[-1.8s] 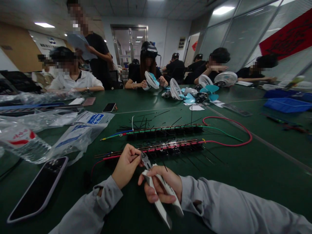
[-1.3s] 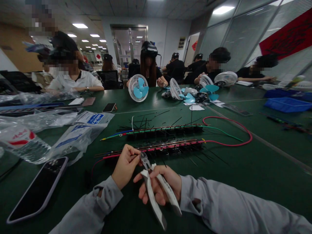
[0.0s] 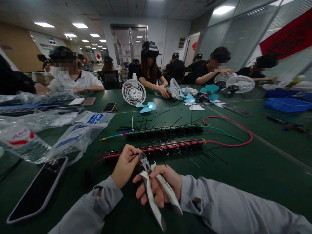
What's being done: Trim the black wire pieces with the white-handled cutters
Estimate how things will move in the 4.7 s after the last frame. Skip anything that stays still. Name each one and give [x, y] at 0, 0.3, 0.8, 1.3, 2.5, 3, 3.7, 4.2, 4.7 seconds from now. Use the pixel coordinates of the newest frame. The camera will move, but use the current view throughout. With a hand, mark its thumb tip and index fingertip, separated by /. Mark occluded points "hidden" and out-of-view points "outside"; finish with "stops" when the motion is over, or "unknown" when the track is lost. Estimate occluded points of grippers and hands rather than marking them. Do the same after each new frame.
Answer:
left hand: [142, 154]/[135, 153] [142, 154]/[135, 153] [143, 155]/[135, 153] [142, 155]/[135, 154] [142, 155]/[135, 154] [142, 154]/[134, 153] [142, 153]/[138, 150] [143, 155]/[143, 154] [143, 158]/[145, 152]

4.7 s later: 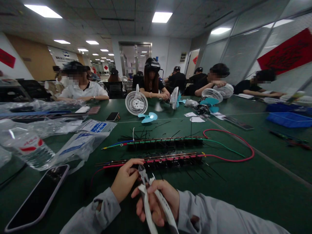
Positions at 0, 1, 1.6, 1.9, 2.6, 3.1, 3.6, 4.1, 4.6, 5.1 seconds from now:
white-handled cutters: [150, 196] [153, 189] [155, 190] [155, 191] [156, 193] [156, 193] [153, 193] stops
left hand: [141, 170]/[143, 164] [143, 162]/[146, 164] [144, 163]/[148, 163] [144, 163]/[148, 164] [144, 164]/[148, 164] [145, 164]/[148, 165] [143, 164]/[147, 165] stops
right hand: [151, 187]/[134, 197] [153, 183]/[133, 191] [155, 185]/[136, 190] [155, 186]/[136, 191] [156, 188]/[137, 193] [156, 189]/[136, 193] [154, 188]/[135, 192] [155, 190]/[141, 198] [154, 191]/[140, 201] [153, 192]/[139, 197]

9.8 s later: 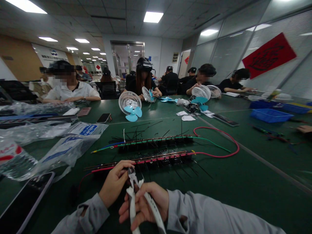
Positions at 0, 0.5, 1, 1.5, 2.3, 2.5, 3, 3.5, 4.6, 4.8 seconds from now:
white-handled cutters: [138, 197] [138, 197] [138, 197] [138, 197] [135, 197] [134, 196] [134, 194] [130, 195] stops
right hand: [139, 194]/[125, 200] [138, 193]/[126, 200] [138, 194]/[125, 200] [139, 193]/[125, 200] [135, 192]/[120, 202] [134, 188]/[116, 198] [135, 188]/[118, 208] [135, 193]/[121, 196] [138, 196]/[122, 194] [138, 192]/[125, 197]

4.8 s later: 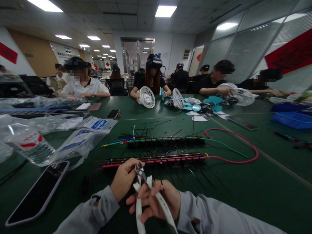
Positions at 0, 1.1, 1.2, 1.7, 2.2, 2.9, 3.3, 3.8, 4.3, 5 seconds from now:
white-handled cutters: [146, 192] [149, 191] [149, 191] [149, 191] [149, 191] [149, 190] [150, 190] [150, 190] [149, 190] [153, 190]
right hand: [153, 191]/[140, 195] [151, 184]/[149, 195] [151, 183]/[150, 195] [151, 183]/[147, 194] [150, 183]/[148, 194] [149, 182]/[143, 195] [150, 180]/[150, 193] [150, 180]/[149, 193] [149, 181]/[149, 193] [152, 179]/[152, 191]

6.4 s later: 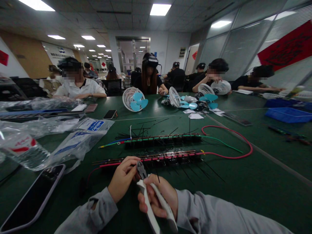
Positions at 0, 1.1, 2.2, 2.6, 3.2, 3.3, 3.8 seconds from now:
right hand: [147, 178]/[150, 191] [146, 178]/[145, 194] [146, 178]/[144, 196] [147, 177]/[149, 192] stops

